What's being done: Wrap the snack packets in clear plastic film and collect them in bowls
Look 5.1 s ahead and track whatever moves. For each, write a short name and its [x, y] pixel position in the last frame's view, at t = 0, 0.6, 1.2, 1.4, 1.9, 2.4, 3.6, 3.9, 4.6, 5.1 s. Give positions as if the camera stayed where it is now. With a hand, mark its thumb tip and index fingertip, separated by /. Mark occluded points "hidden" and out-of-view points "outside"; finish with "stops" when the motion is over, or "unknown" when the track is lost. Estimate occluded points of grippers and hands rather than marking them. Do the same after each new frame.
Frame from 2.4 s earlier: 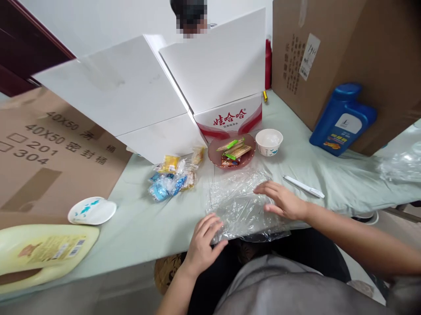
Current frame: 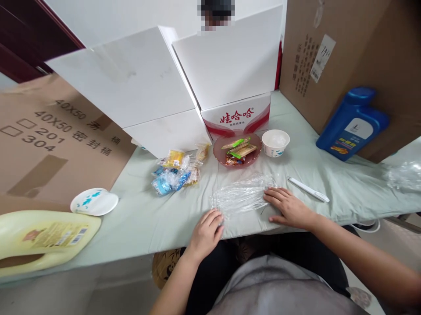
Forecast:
clear plastic film sheet: [241, 196] [248, 206] [246, 202] [244, 204] [251, 208] [256, 207] [255, 201] [253, 195] [255, 197] [250, 198]
left hand: [221, 226]/[226, 219] [219, 223]/[224, 222] [217, 201]/[215, 196] [229, 205]/[226, 196] [244, 215]/[241, 202] [256, 229]/[266, 229] [257, 224]/[260, 218] [254, 223]/[258, 219] [249, 197]/[248, 185] [243, 197]/[249, 193]
right hand: [268, 217]/[262, 199] [284, 218]/[277, 217] [273, 191]/[275, 191] [255, 214]/[254, 194] [279, 232]/[271, 211] [272, 229]/[263, 227] [253, 185]/[251, 183] [257, 214]/[253, 204] [261, 193]/[259, 188] [255, 206]/[249, 198]

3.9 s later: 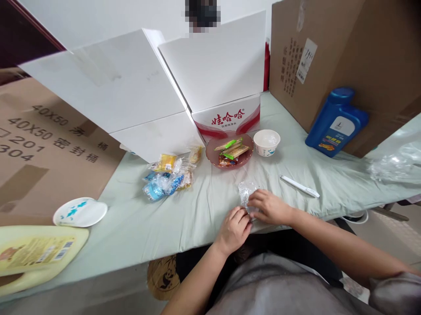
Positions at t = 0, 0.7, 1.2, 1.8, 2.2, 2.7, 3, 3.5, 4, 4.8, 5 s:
clear plastic film sheet: [247, 195] [249, 197] [244, 198] [263, 144] [265, 142] hidden hidden hidden hidden hidden hidden
clear plastic film sheet: hidden hidden hidden hidden hidden [193, 152] [201, 151] [217, 183] [236, 190] [242, 187] [240, 189]
yellow snack packet: [195, 156] [195, 156] [195, 156] [195, 156] [195, 156] [194, 152] [201, 151] [217, 181] [237, 191] stops
white pen-shaped cutter: [301, 186] [301, 186] [301, 186] [301, 186] [301, 186] [301, 186] [301, 186] [301, 186] [306, 190] [265, 183] [284, 181]
left hand: [250, 223]/[253, 219] [244, 197]/[242, 186] [237, 198]/[244, 193] [238, 201]/[242, 197] [228, 193]/[230, 188] [191, 153]/[193, 152] [201, 153]/[199, 146] [212, 181]/[211, 183] [229, 186]/[229, 187] [234, 198]/[228, 178] [232, 192]/[230, 184]
right hand: [252, 213]/[247, 204] [255, 193]/[253, 187] [250, 206]/[243, 198] [261, 141]/[263, 144] [255, 187]/[255, 192] [256, 200]/[254, 204] [256, 200]/[254, 204] [256, 200]/[254, 204] [277, 186]/[274, 182] [267, 185]/[262, 184] [277, 180]/[274, 175]

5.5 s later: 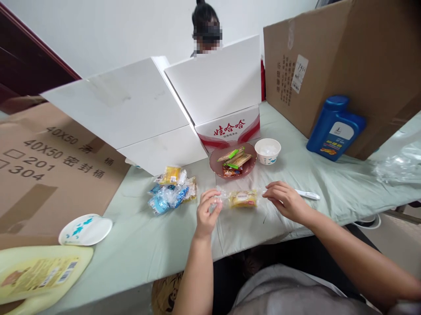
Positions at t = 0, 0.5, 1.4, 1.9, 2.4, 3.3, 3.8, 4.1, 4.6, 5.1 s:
clear plastic film sheet: [239, 198] [245, 216] [243, 226] [244, 218] [247, 228] [250, 212] [247, 213] [244, 211] [251, 210] [245, 211]
yellow snack packet: [243, 200] [250, 204] [251, 208] [230, 172] [239, 161] stops
left hand: [220, 205]/[221, 206] [249, 234]/[255, 237] [244, 201]/[243, 194] [231, 181]/[227, 167] [258, 201]/[261, 195] [226, 249]/[235, 248] [218, 216]/[214, 211] [216, 216]/[209, 209] [250, 226]/[248, 207] [240, 227]/[228, 206]
right hand: [271, 197]/[264, 198] [270, 225]/[274, 226] [261, 219]/[256, 195] [262, 215]/[257, 203] [263, 215]/[257, 203] [290, 233]/[283, 232] [275, 199]/[270, 194] [270, 199]/[270, 190] [271, 193]/[271, 187] [261, 209]/[259, 189]

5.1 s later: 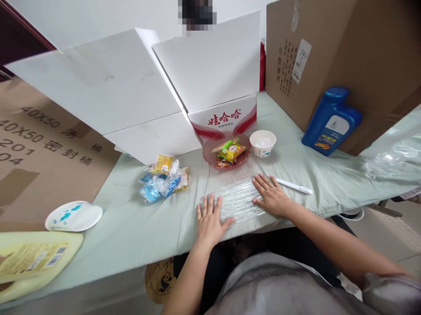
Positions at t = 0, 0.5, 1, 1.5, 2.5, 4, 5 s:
clear plastic film sheet: [237, 201] [241, 215] [242, 206] [236, 206] [251, 204] [250, 199] [246, 198]
left hand: [231, 216]/[220, 196] [213, 239]/[220, 236] [213, 206]/[210, 201] [227, 210]/[225, 200] [257, 244]/[244, 205] [247, 202]/[251, 197] [242, 199]/[245, 196]
right hand: [252, 200]/[252, 181] [278, 223]/[270, 224] [271, 197]/[269, 193] [248, 226]/[243, 204] [258, 210]/[254, 214] [258, 219]/[252, 215] [246, 190]/[247, 190]

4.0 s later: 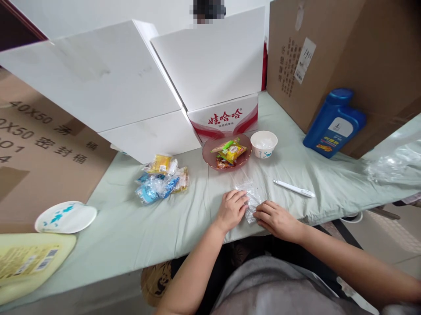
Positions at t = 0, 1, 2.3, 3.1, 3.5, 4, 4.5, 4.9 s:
clear plastic film sheet: hidden hidden hidden [160, 186] [218, 188] [240, 204] stops
blue snack packet: hidden hidden [166, 189] [163, 186] [224, 198] [244, 208] [246, 208] [243, 208]
white pen-shaped cutter: [294, 188] [294, 188] [294, 188] [287, 186] [286, 186] [286, 186] [281, 190] [261, 208]
left hand: [246, 205]/[251, 200] [242, 201]/[245, 199] [237, 200]/[241, 199] [167, 194]/[166, 183] [214, 208]/[219, 195] [240, 203]/[230, 187] [247, 225]/[245, 208] [238, 219]/[236, 207]
right hand: [258, 223]/[252, 218] [245, 193]/[247, 193] [252, 152]/[257, 152] [290, 193]/[287, 185] [290, 192]/[287, 185] [291, 192]/[287, 185] [286, 196]/[278, 191] [271, 210]/[259, 206]

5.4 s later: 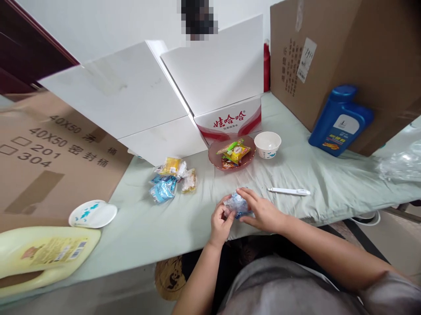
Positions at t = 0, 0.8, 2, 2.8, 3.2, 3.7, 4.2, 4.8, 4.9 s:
clear plastic film sheet: [237, 206] [227, 206] [235, 217] [234, 212] [234, 212] [237, 213] [238, 206] stops
blue snack packet: [237, 207] [239, 204] [235, 184] [208, 179] [212, 150] [218, 157] stops
left hand: [233, 210]/[228, 216] [217, 213]/[210, 207] [234, 191]/[237, 187] [209, 175]/[209, 172] [208, 144]/[210, 145] [239, 190]/[240, 186] [226, 215]/[229, 208] [229, 241]/[240, 237] [223, 234]/[231, 233]
right hand: [243, 215]/[237, 191] [262, 204]/[258, 195] [252, 211]/[251, 193] [252, 208]/[252, 192] [251, 208]/[251, 193] [252, 208]/[252, 193] [255, 230]/[245, 211] [273, 225]/[264, 221] [281, 225]/[273, 225]

